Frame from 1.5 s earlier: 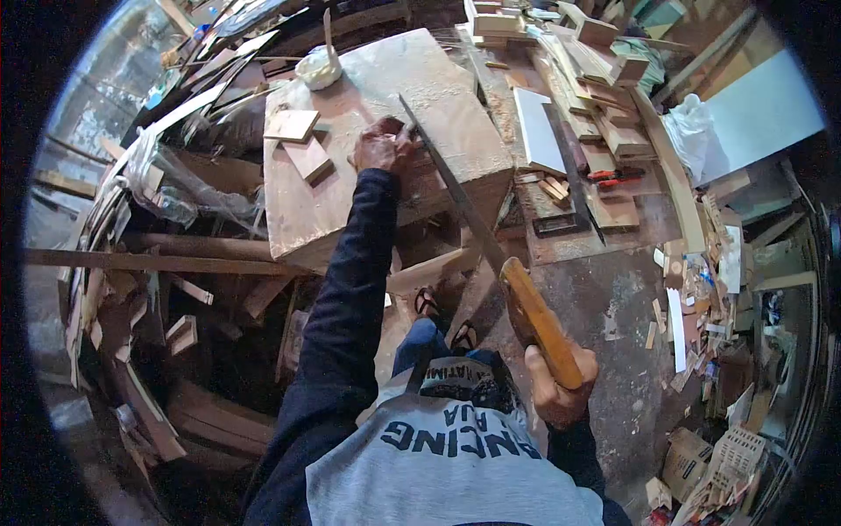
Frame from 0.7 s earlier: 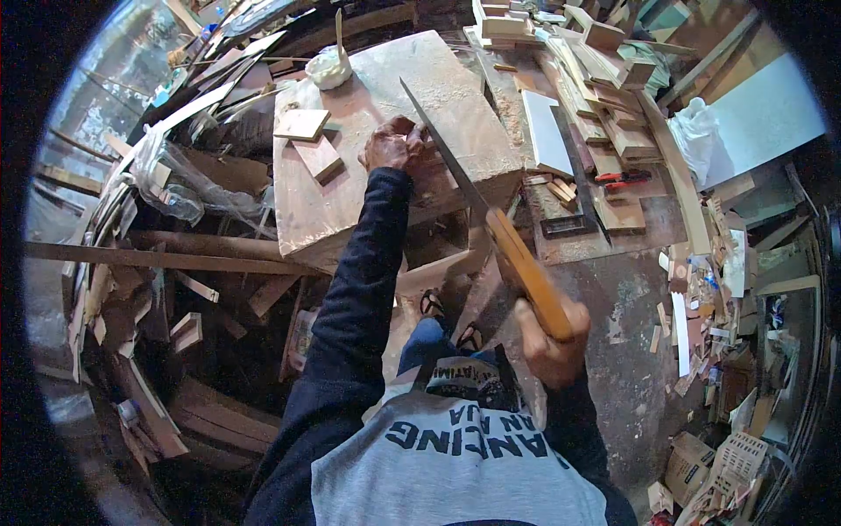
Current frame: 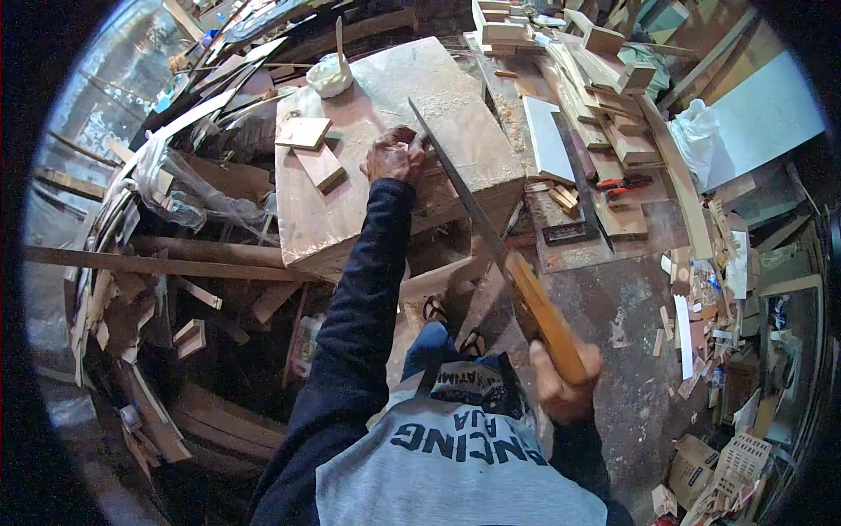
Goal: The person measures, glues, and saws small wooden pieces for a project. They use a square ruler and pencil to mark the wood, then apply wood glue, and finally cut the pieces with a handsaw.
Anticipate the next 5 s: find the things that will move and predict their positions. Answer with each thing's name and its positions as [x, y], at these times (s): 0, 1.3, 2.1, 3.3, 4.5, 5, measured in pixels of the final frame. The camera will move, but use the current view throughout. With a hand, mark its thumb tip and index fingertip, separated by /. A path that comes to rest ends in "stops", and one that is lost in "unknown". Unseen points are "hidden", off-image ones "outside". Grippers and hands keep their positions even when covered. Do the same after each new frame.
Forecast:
handsaw with wooden handle: [507, 260] [519, 279] [482, 212] [547, 215] [485, 222] [486, 220]
right hand: [539, 344]/[539, 324] [550, 360]/[552, 327] [514, 297]/[518, 283] [571, 301]/[569, 302] [518, 306]/[520, 279] [520, 307]/[522, 293]

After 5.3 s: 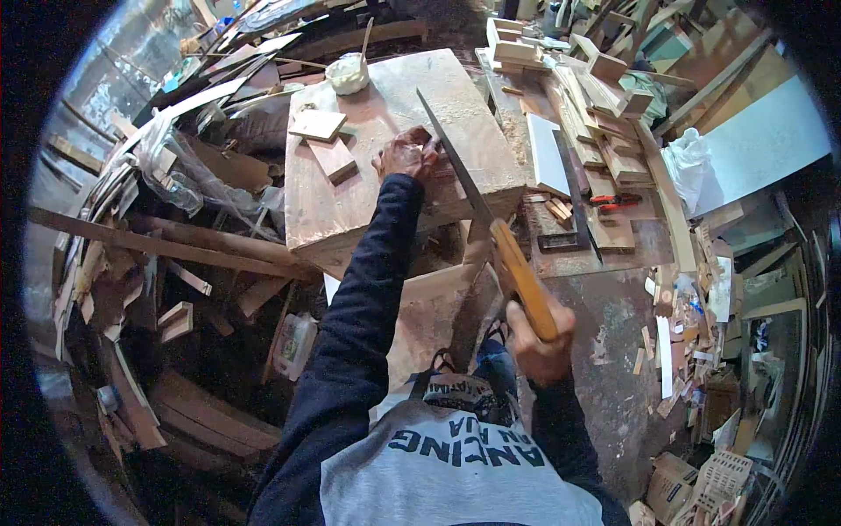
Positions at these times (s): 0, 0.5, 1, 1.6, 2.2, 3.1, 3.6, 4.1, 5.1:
handsaw with wooden handle: [494, 226] [488, 224] [499, 238] [499, 251] [520, 262] [508, 272] [516, 272] [511, 273] [498, 273]
small wooden block: [428, 145] [434, 156] [439, 158] [438, 163] [444, 157] [425, 148] stops
left hand: [435, 142]/[420, 136] [430, 164]/[429, 143] [426, 167]/[428, 150] [432, 157]/[426, 151] [431, 164]/[431, 147] [440, 148]/[433, 143] stops
right hand: [517, 306]/[519, 287] [512, 304]/[515, 281] [515, 321]/[519, 300] [520, 331]/[520, 331] [534, 345]/[534, 355] [525, 354]/[535, 324] [533, 354]/[533, 361] [530, 354]/[533, 358] [515, 350]/[520, 329]

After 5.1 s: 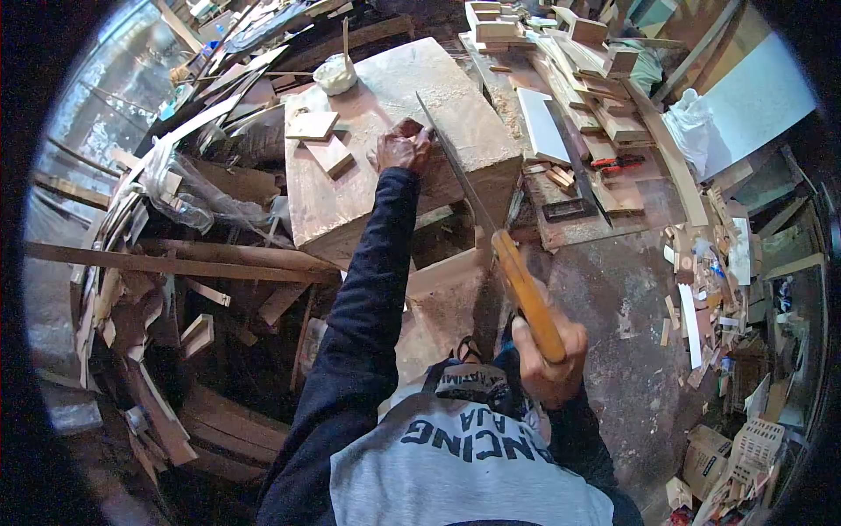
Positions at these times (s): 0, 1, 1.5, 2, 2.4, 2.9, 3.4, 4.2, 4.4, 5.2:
handsaw with wooden handle: [495, 238] [499, 246] [481, 207] [497, 237] [498, 241] [475, 198] [474, 190] [478, 198] [504, 248] [501, 249]
right hand: [523, 316]/[526, 293] [524, 325]/[528, 305] [510, 292]/[510, 280] [525, 319]/[529, 317] [528, 327]/[532, 323] [512, 287]/[513, 260] [510, 275]/[509, 254] [512, 283]/[512, 265] [530, 324]/[532, 296] [522, 324]/[525, 303]

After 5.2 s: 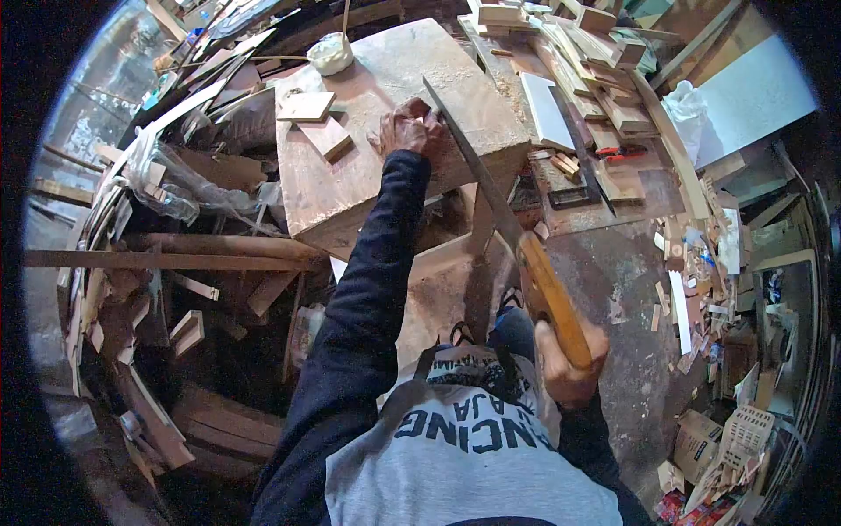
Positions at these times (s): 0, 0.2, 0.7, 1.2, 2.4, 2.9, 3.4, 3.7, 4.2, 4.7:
handsaw with wooden handle: [520, 239] [493, 187] [495, 187] [498, 194] [500, 197] [511, 219] [495, 183] [499, 185] [511, 210] [517, 223]
small wooden block: [418, 108] [417, 107] [436, 121] stops
left hand: [419, 115]/[408, 118] [427, 109]/[415, 110] [431, 131]/[428, 112] [441, 134]/[428, 111] [437, 142]/[423, 115] [435, 136]/[430, 116] [437, 134]/[428, 115] [440, 137]/[429, 115] [436, 141]/[427, 113] [432, 138]/[427, 115]
right hand: [543, 316]/[544, 294] [522, 270]/[525, 262] [522, 273]/[526, 252] [525, 276]/[527, 255] [527, 278]/[530, 271] [536, 311]/[545, 270] [528, 278]/[529, 250] [534, 285]/[539, 257] [542, 298]/[543, 289] [542, 302]/[543, 275]

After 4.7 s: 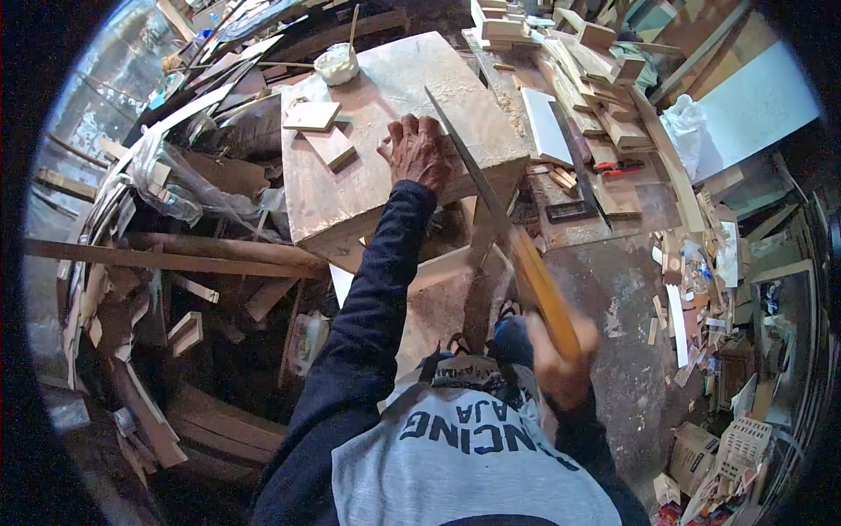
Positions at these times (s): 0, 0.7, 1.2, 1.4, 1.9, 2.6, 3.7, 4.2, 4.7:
handsaw with wooden handle: [514, 235] [526, 261] [522, 249] [484, 172] [486, 169] [498, 174] [484, 165] [479, 164] [474, 158]
right hand: [536, 311]/[537, 286] [543, 331]/[543, 316] [540, 310]/[542, 305] [513, 251]/[509, 240] [514, 245]/[517, 207] [519, 265]/[525, 216] [513, 242]/[510, 218] [511, 244]/[512, 216] [506, 235]/[503, 196]

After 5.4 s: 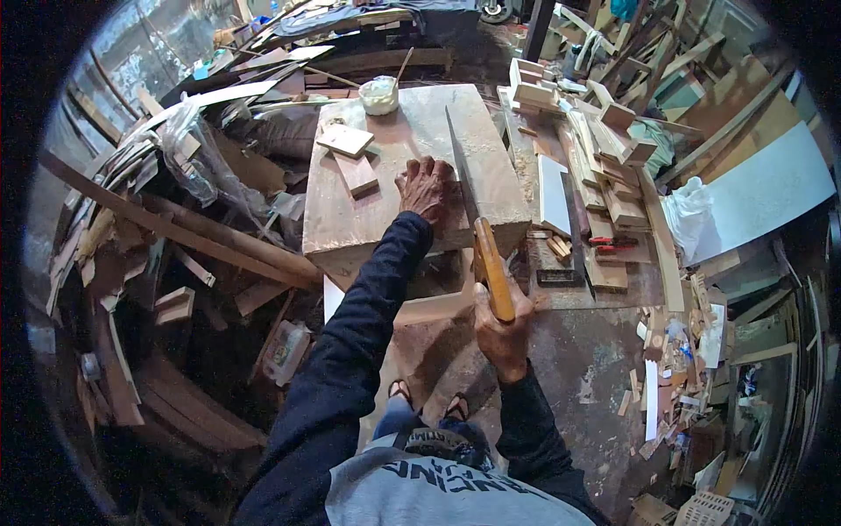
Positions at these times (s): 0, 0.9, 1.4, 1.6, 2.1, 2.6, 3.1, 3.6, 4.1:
handsaw with wooden handle: [480, 225] [476, 241] [487, 312] [472, 221] [474, 224] [475, 222] [474, 223] [473, 219] [474, 216]
right hand: [481, 285]/[488, 274] [482, 314]/[496, 283] [486, 394]/[494, 375] [478, 292]/[489, 261] [481, 296]/[492, 269] [483, 297]/[493, 270] [478, 292]/[484, 283] [483, 293]/[491, 264] [485, 283]/[491, 254]

